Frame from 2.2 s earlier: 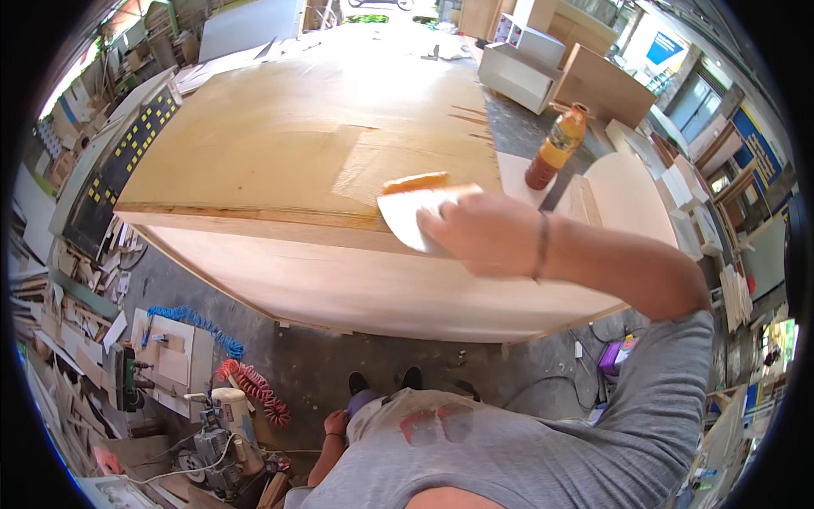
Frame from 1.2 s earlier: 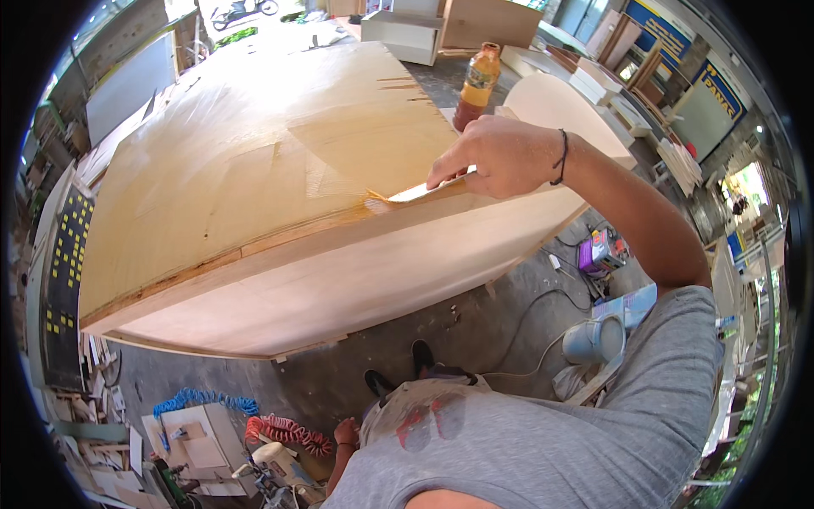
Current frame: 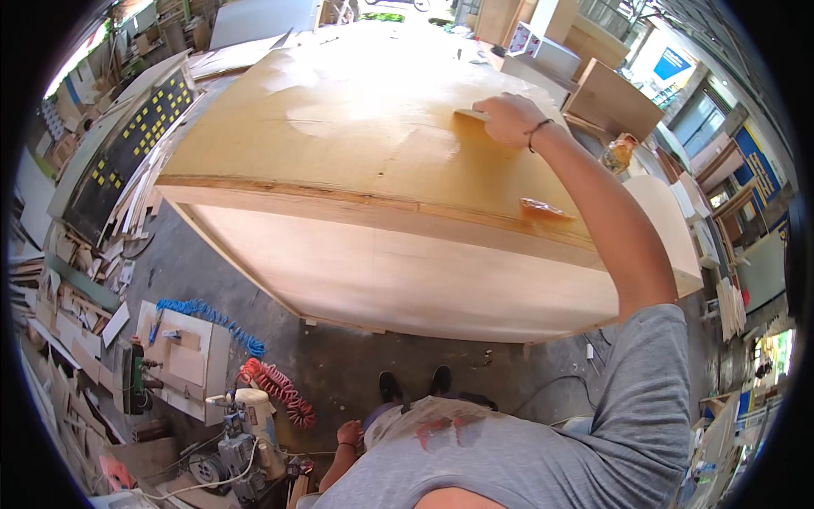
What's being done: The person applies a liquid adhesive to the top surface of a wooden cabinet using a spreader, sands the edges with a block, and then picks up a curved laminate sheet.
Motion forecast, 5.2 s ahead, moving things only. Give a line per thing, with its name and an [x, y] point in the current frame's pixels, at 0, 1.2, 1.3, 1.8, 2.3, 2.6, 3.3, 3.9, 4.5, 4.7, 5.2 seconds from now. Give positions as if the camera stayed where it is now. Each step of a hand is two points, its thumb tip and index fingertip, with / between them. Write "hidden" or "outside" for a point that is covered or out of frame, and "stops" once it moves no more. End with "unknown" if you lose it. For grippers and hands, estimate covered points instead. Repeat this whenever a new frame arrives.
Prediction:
white plastic glue spreader: [474, 115] [554, 168] [529, 207] [540, 182] [515, 234] [651, 268] [661, 371] [661, 393] [673, 333] [633, 289] [626, 281]
left hand: [361, 423]/[360, 423] [346, 410]/[344, 406] [344, 412]/[342, 408] [352, 399]/[351, 397] [346, 413]/[346, 411] [349, 403]/[348, 399] [345, 374]/[348, 369] [377, 381]/[376, 379] [384, 368]/[387, 366] [373, 367]/[373, 365] [371, 364]/[375, 358]
right hand: [496, 122]/[482, 112] [590, 207]/[572, 192] [561, 232]/[552, 215] [564, 195]/[546, 181] [566, 253]/[537, 242] [660, 294]/[659, 268] [666, 405]/[674, 375] [664, 430]/[674, 393] [673, 363]/[673, 325] [616, 322]/[639, 282] [608, 310]/[627, 277]

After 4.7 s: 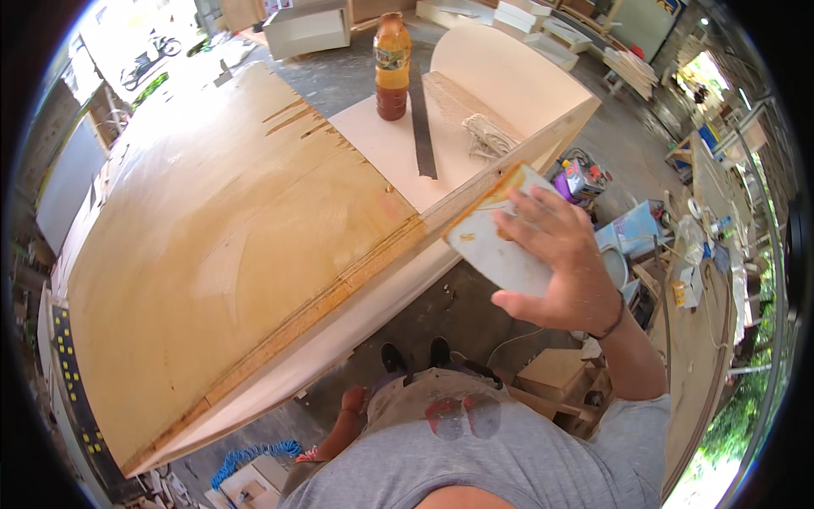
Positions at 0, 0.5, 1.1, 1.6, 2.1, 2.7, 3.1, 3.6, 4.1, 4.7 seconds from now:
white plastic glue spreader: [506, 234] [487, 235] [472, 223] [478, 221] [482, 218] [484, 210] [488, 204] [481, 214] [474, 226] [537, 180]
left hand: [366, 398]/[365, 395] [363, 396]/[362, 388] [359, 399]/[356, 392] [359, 396]/[356, 389] stops
right hand: [507, 297]/[510, 216] [484, 298]/[487, 227] [482, 285]/[478, 217] [487, 284]/[481, 217] [492, 276]/[484, 211] [494, 271]/[487, 207] [497, 266]/[490, 203] [490, 274]/[481, 212] [484, 287]/[478, 228] [537, 235]/[535, 178]

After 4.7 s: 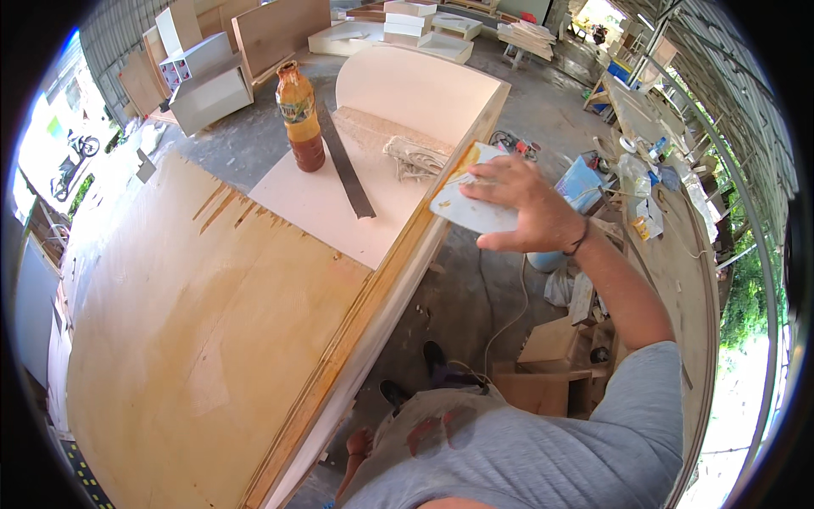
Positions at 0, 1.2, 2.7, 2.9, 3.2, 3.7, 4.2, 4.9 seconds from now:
white plastic glue spreader: [473, 191] [462, 191] [485, 147] [487, 152] [482, 157] [485, 157] [517, 156] [499, 140]
left hand: [374, 435]/[368, 433] [381, 431]/[374, 424] [385, 423]/[379, 423] [381, 424]/[377, 425] [382, 420]/[378, 420] [386, 421]/[380, 421] [389, 418]/[383, 418] [400, 400]/[400, 401]
right hand: [490, 243]/[470, 190] [487, 239]/[462, 193] [503, 185]/[483, 150] [502, 189]/[482, 155] [497, 199]/[478, 160] [501, 196]/[479, 159] [533, 191]/[512, 158] [518, 176]/[497, 140]

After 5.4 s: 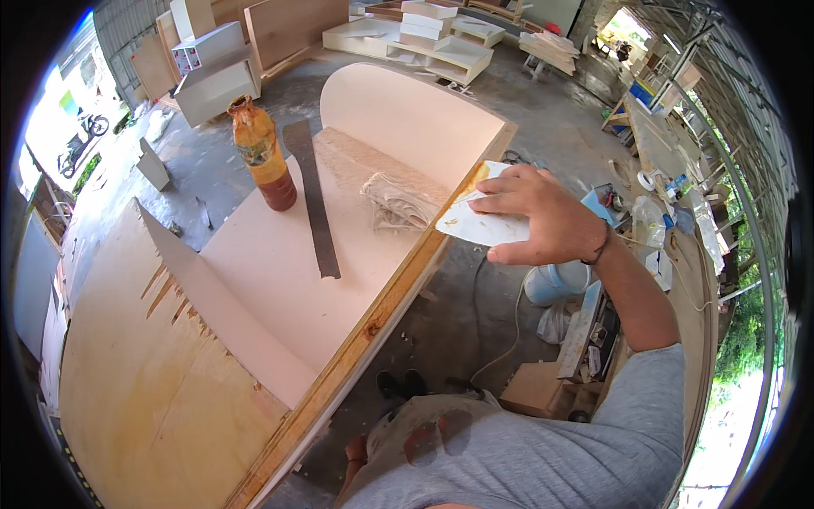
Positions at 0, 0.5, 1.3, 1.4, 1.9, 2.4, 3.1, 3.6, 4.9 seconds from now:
white plastic glue spreader: [482, 207] [480, 210] [507, 173] [534, 172] [613, 211] [605, 191] [609, 194] [604, 188] [577, 192]
left hand: [367, 436]/[366, 435] [360, 429]/[357, 428] [365, 422]/[361, 423] [369, 419]/[365, 420] [373, 415]/[366, 408] [507, 308]/[487, 283] [566, 201]/[548, 171] [505, 155]/[487, 123] [550, 242]/[526, 223]
right hand: [500, 258]/[480, 207] [497, 261]/[479, 214] [516, 221]/[502, 172] [545, 217]/[532, 163] [654, 233]/[627, 194] [638, 202]/[615, 178] [635, 205]/[617, 184] [630, 198]/[612, 177] [606, 196]/[586, 182]

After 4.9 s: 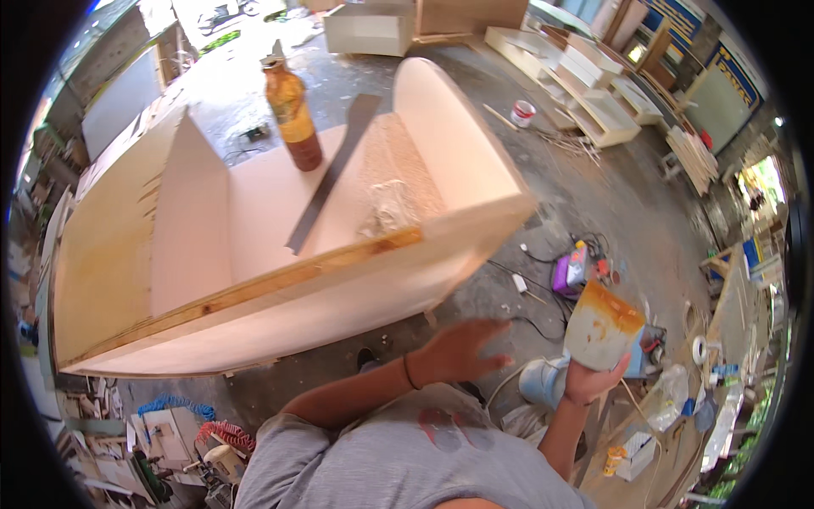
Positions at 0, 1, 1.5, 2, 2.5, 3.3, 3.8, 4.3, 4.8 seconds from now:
white plastic glue spreader: [602, 327] [492, 360] [562, 330] [574, 306] [555, 301] [538, 315] [524, 322] [508, 331] [506, 323]
dark blue folded sandpaper: hidden hidden hidden [647, 474] [616, 477] [595, 440] [569, 403] [574, 209] [540, 193]
left hand: [508, 363]/[506, 324] [466, 364]/[471, 364] [545, 333]/[546, 330] [563, 304]/[560, 304] [544, 301]/[539, 298] [528, 315]/[524, 313] [508, 330]/[509, 333] [491, 340]/[495, 340] [491, 336]/[494, 338]
right hand: [627, 354]/[619, 322] [513, 389]/[498, 367] [573, 361]/[563, 349] [589, 393]/[583, 387] [615, 483]/[605, 491] [594, 436]/[593, 427] [572, 403]/[572, 398] [575, 237]/[559, 207] [550, 209]/[523, 200]

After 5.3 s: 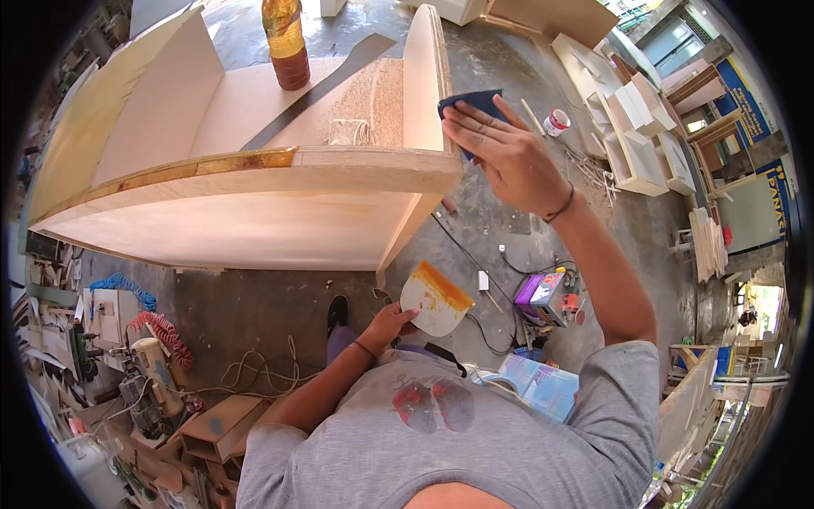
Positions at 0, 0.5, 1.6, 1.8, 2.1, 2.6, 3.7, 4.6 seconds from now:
dark blue folded sandpaper: [472, 122] [481, 148] [484, 150] [487, 184] [484, 161] [489, 182] [481, 170] [483, 146]
left hand: [417, 309]/[423, 310] [419, 305]/[424, 304] [412, 307]/[418, 310] [410, 312]/[416, 315] [408, 312]/[414, 315] [406, 311]/[411, 315] [406, 306]/[413, 308] [401, 307]/[406, 311]
right hand: [482, 163]/[450, 138] [474, 181]/[453, 149] [459, 184]/[459, 141] [467, 211]/[464, 168] [469, 195]/[453, 150] [466, 211]/[466, 169] [463, 208]/[453, 164] [464, 181]/[458, 134]

